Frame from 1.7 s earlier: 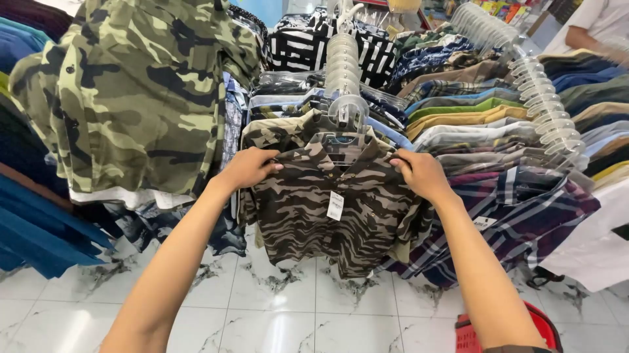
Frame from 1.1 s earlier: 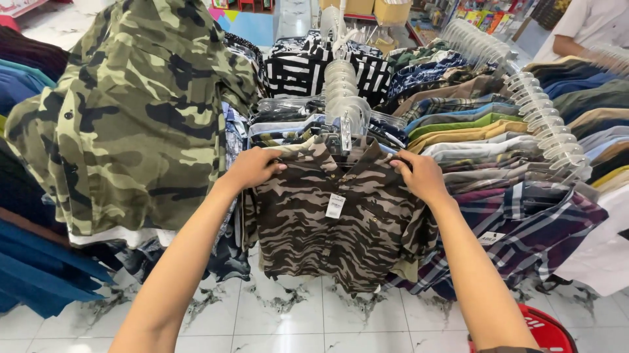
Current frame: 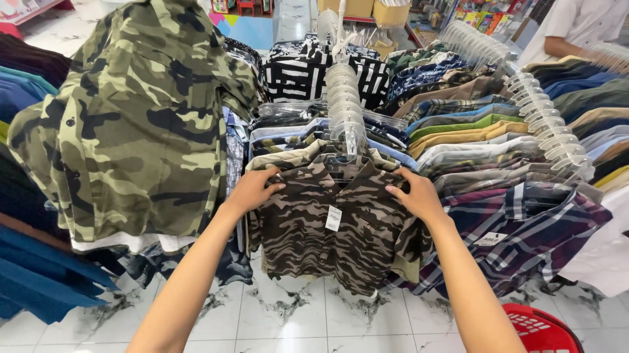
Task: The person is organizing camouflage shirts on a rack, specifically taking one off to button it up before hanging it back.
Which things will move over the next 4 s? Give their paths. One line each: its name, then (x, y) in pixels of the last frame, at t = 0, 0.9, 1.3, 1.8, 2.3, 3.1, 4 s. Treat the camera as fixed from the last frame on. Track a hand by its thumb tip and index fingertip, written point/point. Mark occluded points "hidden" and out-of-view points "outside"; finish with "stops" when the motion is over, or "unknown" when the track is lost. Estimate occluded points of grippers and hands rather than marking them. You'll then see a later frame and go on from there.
clear plastic hanger: hidden hidden (338, 114) (339, 107) (364, 101) (499, 125) (344, 184)
left hand: (283, 184)/(282, 176) (277, 101)/(277, 97) (303, 104)/(304, 105) (310, 99)/(311, 99) (297, 107)/(302, 92) (289, 98)/(297, 96) (290, 181)/(297, 181)
right hand: (389, 187)/(393, 178) (404, 110)/(400, 97) (374, 105)/(367, 102) (369, 103)/(367, 105) (404, 97)/(402, 100) (544, 127)/(534, 138) (391, 183)/(384, 183)

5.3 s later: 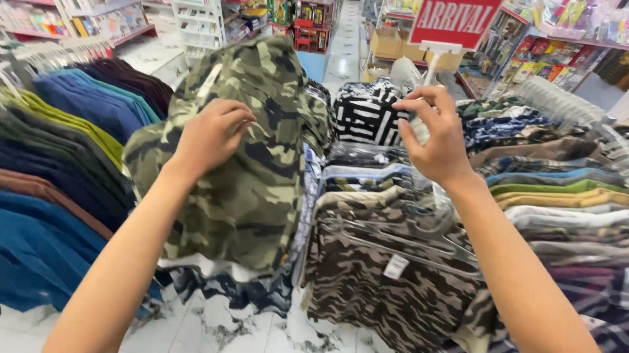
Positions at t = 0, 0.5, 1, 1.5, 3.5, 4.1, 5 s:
green camouflage shirt: (236, 162) (236, 162) (244, 147) (235, 138) (352, 254) (372, 346) outside
left hand: (247, 127)/(249, 124) (177, 73)/(179, 63) (220, 65)/(220, 64) (212, 54)/(209, 52) unknown
right hand: (404, 117)/(396, 105) (301, 62)/(295, 43) (280, 53)/(286, 47) (274, 57)/(284, 55) (560, 204)/(555, 206) (466, 344)/(457, 330) outside

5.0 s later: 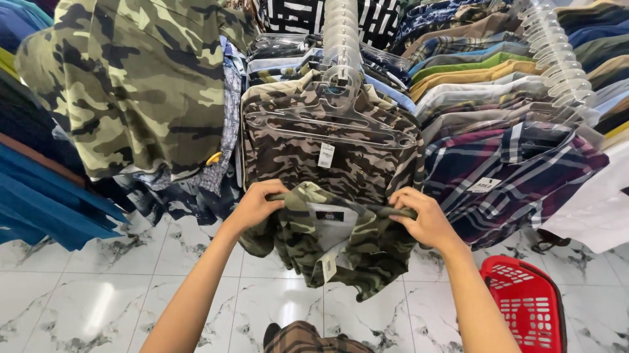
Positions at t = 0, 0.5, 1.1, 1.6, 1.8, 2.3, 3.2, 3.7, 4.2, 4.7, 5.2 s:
green camouflage shirt: (334, 240) (330, 230) (319, 257) (318, 267) (324, 226) (310, 226) (325, 252) (341, 228) (336, 232) (337, 239) (327, 221)
left hand: (287, 201)/(295, 197) (292, 190)/(301, 184) (252, 264)/(263, 260) (257, 204)/(262, 204) (254, 162)/(258, 162) (240, 244)/(255, 239) (280, 209)/(277, 206) (279, 204)/(294, 185) (296, 194)/(307, 186) (295, 206)/(298, 187) (308, 188)/(317, 177)
right hand: (390, 213)/(394, 214) (390, 212)/(389, 211) (377, 274)/(365, 273) (392, 244)/(392, 240) (405, 211)/(415, 215) (410, 264)/(384, 257) (389, 210)/(384, 213) (405, 202)/(397, 204) (405, 206)/(399, 211) (400, 204)/(395, 210) (390, 197)/(393, 187)

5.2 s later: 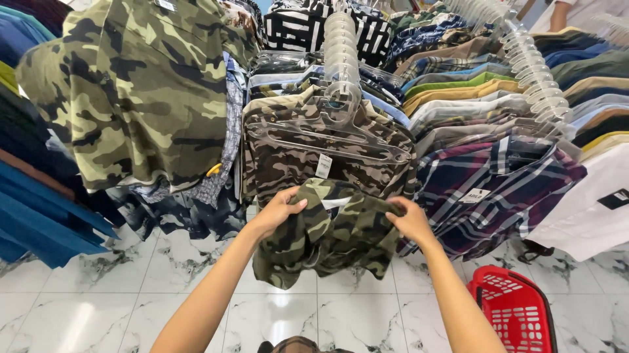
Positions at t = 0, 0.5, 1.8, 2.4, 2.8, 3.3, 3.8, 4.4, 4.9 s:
green camouflage shirt: (326, 233) (290, 222) (295, 226) (297, 238) (291, 239) (291, 240) (284, 236) (292, 217) (283, 182)
clear plastic hanger: (332, 132) (331, 131) (404, 194) (382, 205) (371, 210) (352, 215) (341, 217) (356, 180) (348, 134)
left hand: (309, 201)/(317, 190) (299, 189)/(307, 179) (308, 188)/(315, 183) (316, 194)/(323, 191) (310, 198)/(311, 194) (322, 210)/(318, 201) (333, 210)/(328, 197) (322, 174)/(314, 173) (319, 127)/(312, 126)
right hand: (387, 209)/(390, 199) (359, 136)/(364, 125) (432, 196)/(440, 210) (408, 207)/(419, 219) (394, 212)/(404, 224) (368, 219)/(379, 229) (353, 217)/(365, 226) (369, 180)/(381, 190) (367, 132)/(373, 146)

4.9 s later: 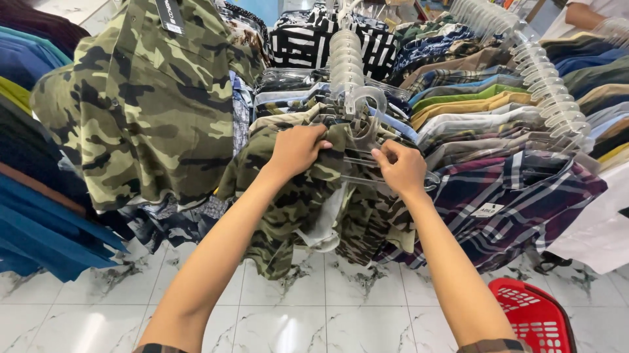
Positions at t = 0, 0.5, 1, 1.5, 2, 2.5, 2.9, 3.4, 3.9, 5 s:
green camouflage shirt: (290, 201) (287, 204) (287, 204) (305, 205) (309, 204) (317, 205) (334, 206) (336, 206) (335, 204) (328, 205)
left hand: (326, 145)/(319, 144) (317, 154)/(311, 155) (317, 156)/(312, 156) (316, 155)/(313, 154) (314, 156)/(311, 153) (315, 156)/(310, 153) (319, 159)/(320, 146) (316, 155)/(325, 138) (316, 162)/(320, 148) (312, 158)/(316, 150)
right hand: (375, 150)/(381, 163) (364, 157)/(371, 157) (341, 200)/(349, 195) (365, 202)/(353, 202) (370, 208)/(376, 200) (394, 202)/(395, 193) (427, 191)/(435, 177) (431, 194)/(427, 188) (429, 179)/(425, 175) (423, 184)/(419, 171)

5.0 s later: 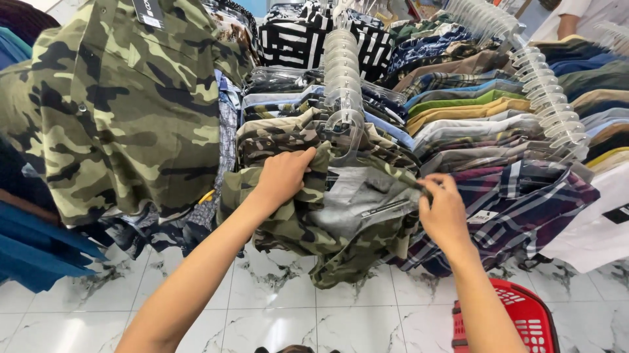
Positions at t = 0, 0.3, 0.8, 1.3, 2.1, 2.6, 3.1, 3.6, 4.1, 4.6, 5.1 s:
green camouflage shirt: (322, 216) (324, 214) (324, 215) (323, 211) (330, 206) (330, 209) (331, 211) (329, 209) (326, 217) (325, 203) (329, 205)
left hand: (306, 165)/(310, 157) (306, 165)/(312, 156) (309, 168)/(312, 160) (311, 160)/(311, 146) (251, 180)/(252, 165) (243, 182)/(234, 162) (286, 151)/(287, 150) (244, 196)/(241, 189) (201, 215)/(199, 212) (296, 225)/(293, 216) (308, 211)/(309, 213)
right hand: (423, 195)/(419, 181) (414, 190)/(415, 179) (380, 224)/(389, 193) (392, 182)/(390, 166) (428, 200)/(435, 192) (435, 191)/(444, 180) (391, 171)/(392, 166) (418, 206)/(422, 209) (451, 216)/(456, 215) (371, 235)/(374, 225) (368, 236)/(367, 224)

